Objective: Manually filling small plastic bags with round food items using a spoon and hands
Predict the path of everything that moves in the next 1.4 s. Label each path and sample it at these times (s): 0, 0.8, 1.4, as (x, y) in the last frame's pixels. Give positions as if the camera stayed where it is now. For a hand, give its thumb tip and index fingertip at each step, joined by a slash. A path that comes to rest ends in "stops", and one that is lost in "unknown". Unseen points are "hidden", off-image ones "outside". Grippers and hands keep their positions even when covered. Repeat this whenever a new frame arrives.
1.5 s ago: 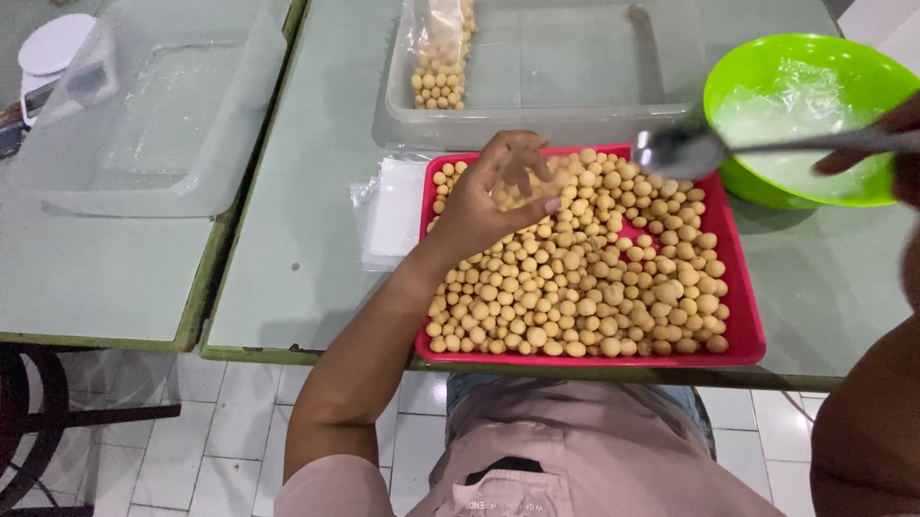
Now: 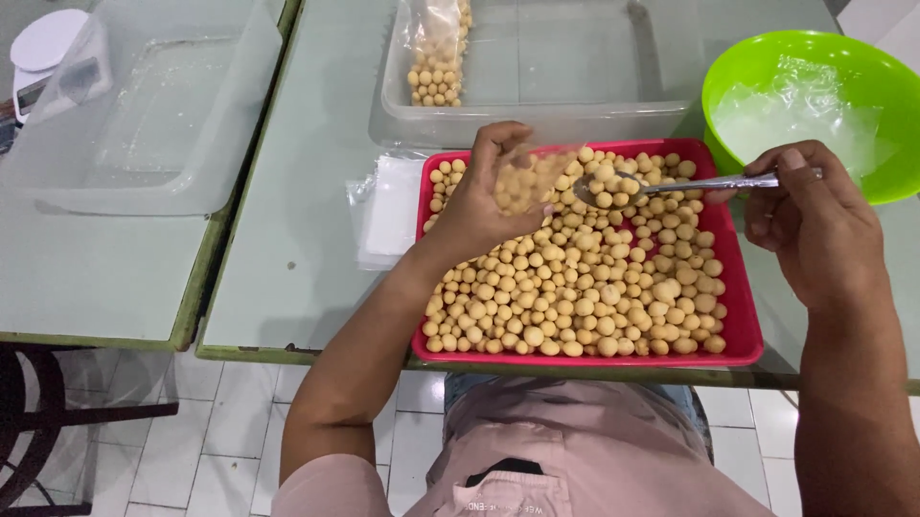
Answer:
metal spoon: (690, 184) (742, 137) (614, 131)
left hand: (550, 214)/(528, 140) (555, 219)/(538, 142) (553, 225)/(527, 162)
right hand: (787, 154)/(760, 174) (896, 77)/(864, 115) (699, 94)/(682, 108)

